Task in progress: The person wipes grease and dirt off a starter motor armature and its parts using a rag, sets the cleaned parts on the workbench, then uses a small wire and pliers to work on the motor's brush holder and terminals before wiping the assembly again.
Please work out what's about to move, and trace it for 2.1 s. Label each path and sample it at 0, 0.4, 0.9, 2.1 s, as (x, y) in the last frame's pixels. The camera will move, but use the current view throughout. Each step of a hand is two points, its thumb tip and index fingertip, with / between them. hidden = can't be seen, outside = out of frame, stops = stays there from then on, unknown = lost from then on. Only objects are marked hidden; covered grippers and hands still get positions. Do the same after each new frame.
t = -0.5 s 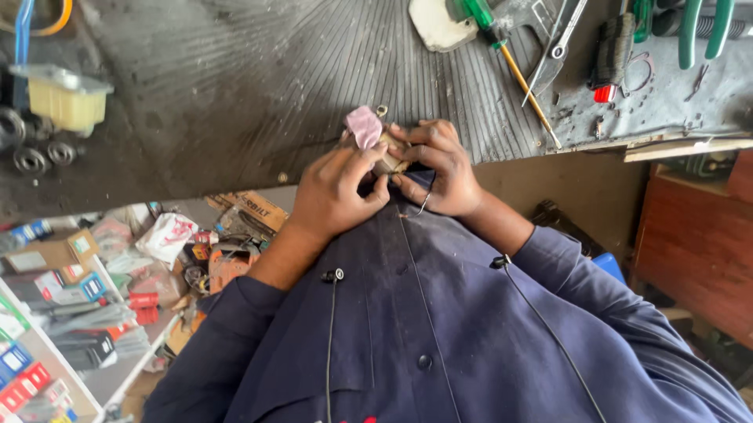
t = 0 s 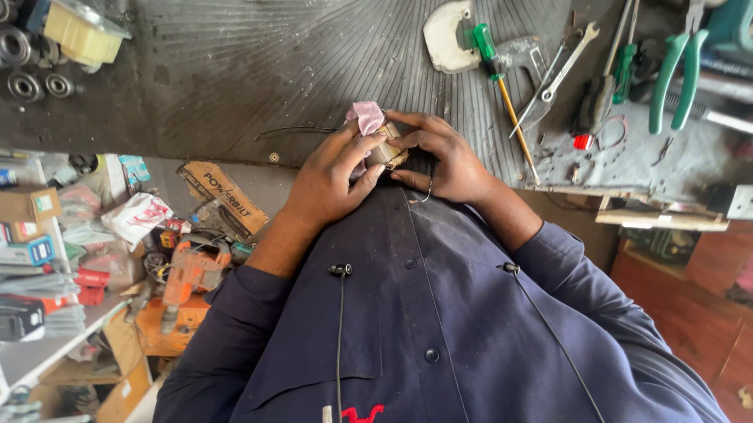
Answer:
pink rag: (367, 116) (359, 118) (359, 122) (400, 118)
left hand: (381, 169)/(381, 134) (390, 170)/(364, 122) (381, 169)/(362, 131) (415, 169)/(407, 130)
right hand: (396, 180)/(393, 143) (399, 178)/(385, 115) (398, 185)/(378, 122) (409, 154)/(413, 91)

